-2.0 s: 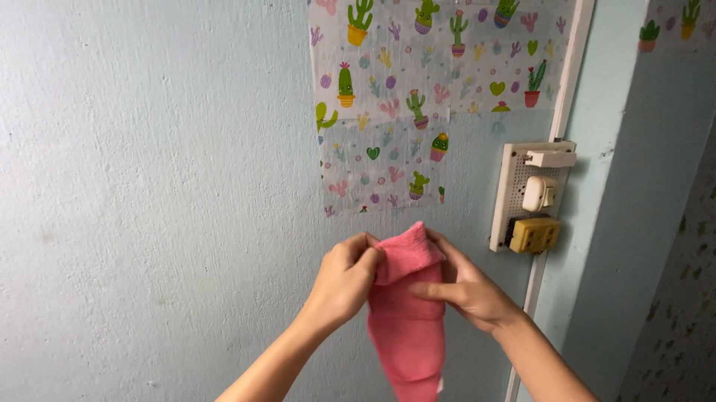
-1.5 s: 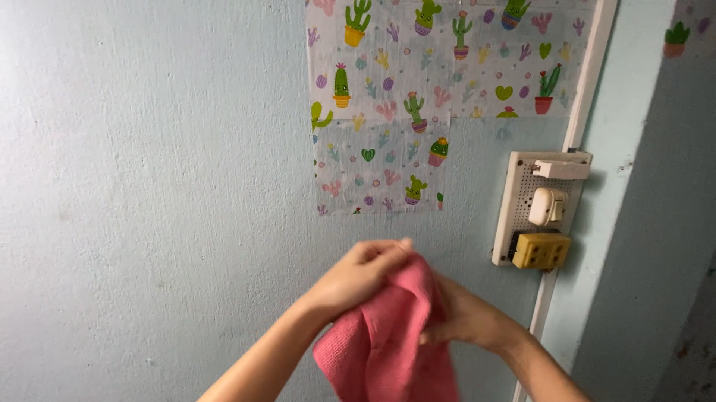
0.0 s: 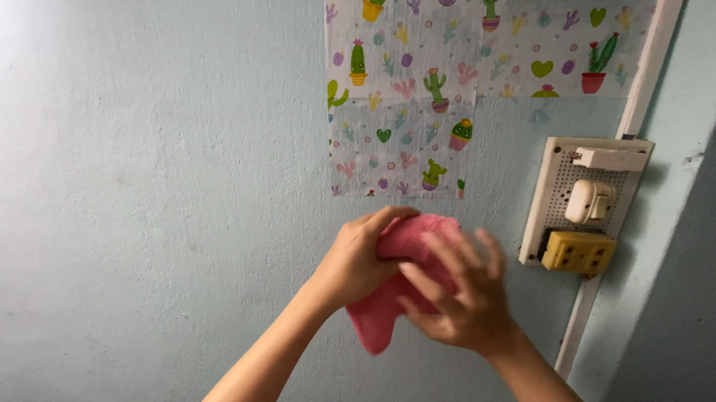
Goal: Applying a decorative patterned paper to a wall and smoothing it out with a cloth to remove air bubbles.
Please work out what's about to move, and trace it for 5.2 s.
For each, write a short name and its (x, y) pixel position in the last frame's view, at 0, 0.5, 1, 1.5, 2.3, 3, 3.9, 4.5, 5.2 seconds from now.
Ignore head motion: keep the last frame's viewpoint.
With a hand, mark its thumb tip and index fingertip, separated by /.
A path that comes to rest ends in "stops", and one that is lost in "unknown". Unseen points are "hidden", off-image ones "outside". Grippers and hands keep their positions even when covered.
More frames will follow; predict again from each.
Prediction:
pink cloth: (398, 274) (416, 223) (419, 247) (419, 144) (430, 147) (421, 128) (422, 189) (362, 118) (362, 164)
left hand: (405, 263)/(413, 217) (411, 208)/(425, 184) (412, 227)/(423, 206) (393, 124)/(413, 97) (415, 165)/(429, 116) (415, 137)/(425, 92) (412, 187)/(424, 165) (351, 118)/(358, 75) (357, 165)/(368, 130)
right hand: (408, 288)/(418, 257) (428, 238)/(419, 195) (425, 243)/(425, 230) (442, 141)/(437, 103) (438, 170)/(434, 130) (434, 142)/(435, 115) (432, 198)/(430, 182) (370, 130)/(359, 85) (376, 176)/(366, 142)

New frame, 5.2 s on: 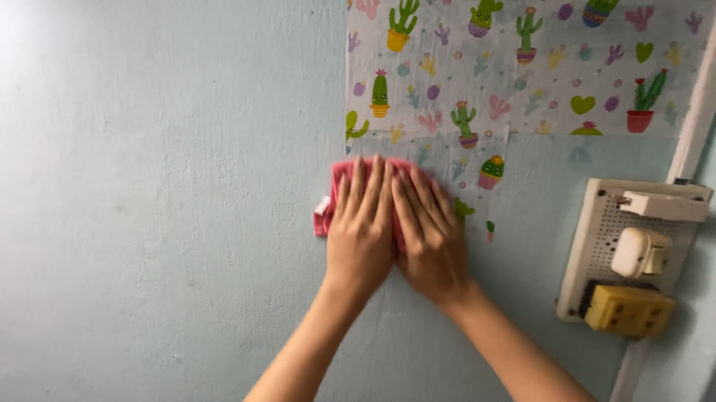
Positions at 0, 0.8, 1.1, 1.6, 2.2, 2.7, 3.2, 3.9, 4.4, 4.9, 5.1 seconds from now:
pink cloth: (386, 204) (388, 243) (385, 242) (451, 195) (460, 200) (455, 256) (441, 230) (403, 182) (397, 234) (390, 276) (385, 197)
left hand: (379, 205)/(394, 166) (382, 240)/(391, 209) (383, 243)/(389, 209) (446, 187)/(456, 159) (467, 203)/(470, 162) (453, 259)/(462, 225) (439, 221)/(447, 203) (409, 187)/(407, 161) (399, 233)/(401, 217) (386, 276)/(397, 254) (385, 193)/(391, 170)
right hand: (401, 219)/(392, 180) (399, 259)/(389, 224) (401, 256)/(387, 221) (451, 210)/(463, 158) (466, 215)/(476, 173) (468, 269)/(466, 235) (467, 248)/(454, 200) (414, 199)/(406, 153) (409, 245)/(399, 208) (411, 291)/(396, 249) (406, 210)/(390, 162)

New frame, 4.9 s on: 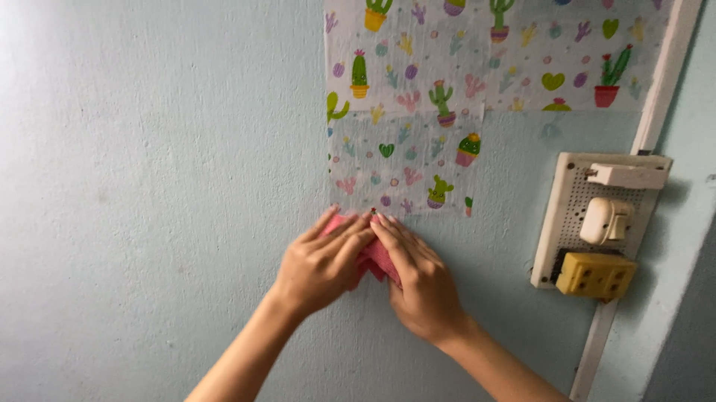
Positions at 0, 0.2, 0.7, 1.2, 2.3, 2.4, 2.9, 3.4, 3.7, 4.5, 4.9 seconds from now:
pink cloth: (371, 248) (364, 173) (346, 143) (343, 186) (415, 140) (415, 140) (408, 165) (407, 235) (410, 269) (450, 159) (447, 191)
left hand: (368, 248)/(377, 227) (364, 169)/(368, 146) (347, 144)/(345, 105) (344, 191)/(343, 157) (416, 136)/(420, 100) (413, 144)/(421, 100) (408, 168)/(414, 132) (405, 236)/(414, 206) (404, 271)/(412, 246) (444, 150)/(456, 119) (440, 191)/(456, 162)
right hand: (392, 262)/(376, 223) (385, 185)/(367, 139) (361, 153)/(349, 114) (358, 197)/(343, 165) (429, 144)/(424, 103) (426, 148)/(421, 109) (423, 174)/(413, 142) (424, 240)/(410, 217) (448, 279)/(416, 250) (463, 161)/(458, 128) (462, 201)/(456, 172)

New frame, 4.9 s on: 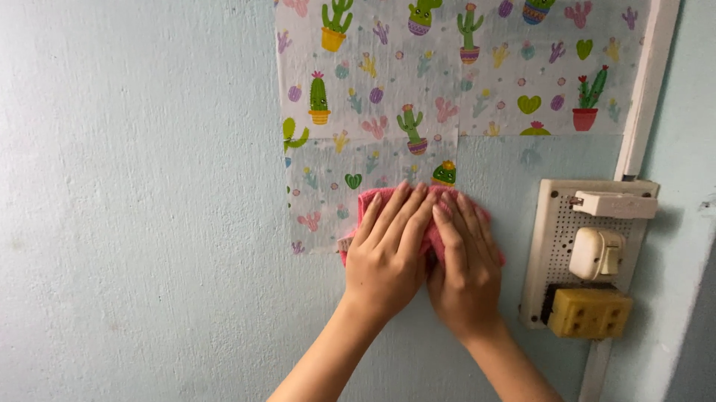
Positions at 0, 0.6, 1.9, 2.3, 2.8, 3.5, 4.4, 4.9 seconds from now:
pink cloth: (427, 228) (432, 295) (379, 219) (377, 274) (361, 295) (316, 184) (317, 275) (310, 310)
left hand: (419, 229)/(436, 194) (424, 294)/(441, 263) (368, 216)/(385, 188) (368, 280)/(381, 246) (350, 292)/(374, 273) (318, 186)/(319, 151) (305, 282)/(320, 248) (266, 196)/(248, 173)
right hand: (445, 239)/(437, 205) (455, 304)/(444, 276) (387, 236)/(385, 187) (384, 291)/(384, 249) (366, 313)/(361, 270) (326, 196)/(316, 149) (325, 288)/(320, 247) (331, 321)/(319, 283)

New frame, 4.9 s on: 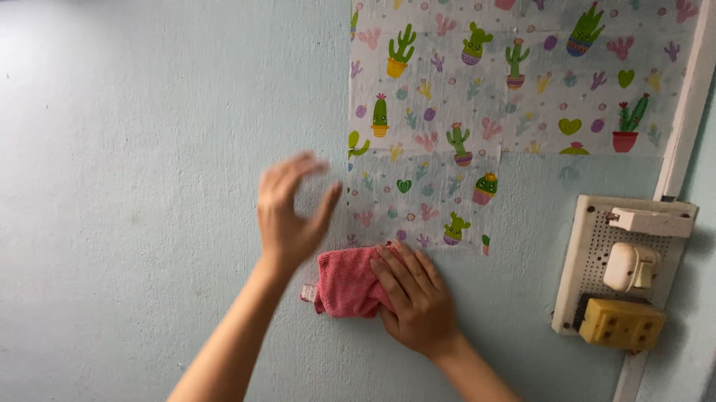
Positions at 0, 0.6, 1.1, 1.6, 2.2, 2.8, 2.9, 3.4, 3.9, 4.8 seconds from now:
pink cloth: (364, 281) (361, 280) (360, 280) (360, 279) (401, 258) (457, 198) (456, 210) (452, 284) (406, 215) (373, 261)
left hand: (339, 186)/(326, 168) (354, 134)/(344, 128) (359, 146)/(343, 126) (355, 150)/(329, 141) (429, 325)/(435, 265) (452, 201)/(467, 167) (453, 210)/(465, 179) (431, 287)/(455, 259) (400, 214)/(409, 179) (369, 267)/(371, 236)
right hand: (379, 293)/(373, 260) (376, 291)/(372, 260) (377, 291)/(372, 261) (378, 291)/(372, 260) (418, 275)/(415, 240) (471, 206)/(465, 172) (470, 214)/(465, 182) (464, 293)/(457, 264) (413, 225)/(410, 191) (393, 271)/(376, 243)

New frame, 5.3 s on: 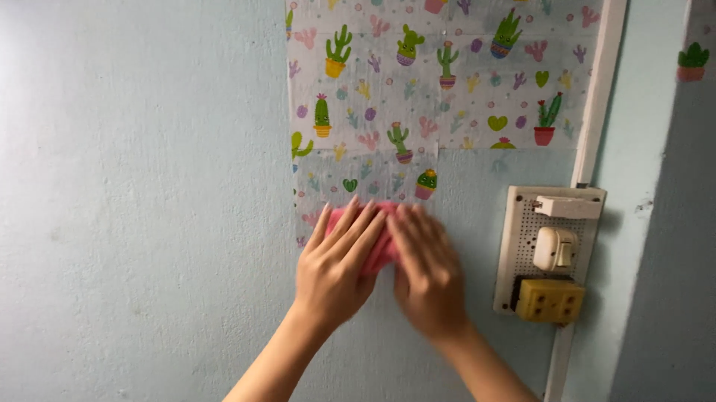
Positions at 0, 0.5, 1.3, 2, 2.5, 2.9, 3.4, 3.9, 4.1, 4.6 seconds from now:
pink cloth: (380, 237) (412, 197) (415, 173) (339, 210) (342, 174) (339, 170) (306, 223) (301, 173) (301, 171) (349, 184)
left hand: (370, 247)/(384, 213) (410, 197)/(414, 172) (413, 181)/(414, 148) (348, 217)/(340, 189) (350, 175)/(345, 150) (347, 173)/(342, 148) (310, 226)/(311, 204) (311, 166)/(304, 144) (312, 165)/(306, 142) (356, 187)/(353, 159)
right hand: (403, 246)/(393, 220) (422, 200)/(418, 171) (425, 183)/(421, 147) (355, 209)/(338, 189) (361, 174)/(346, 148) (356, 172)/(345, 143) (321, 225)/(305, 200) (318, 170)/(305, 142) (318, 165)/(306, 139) (370, 187)/(354, 158)

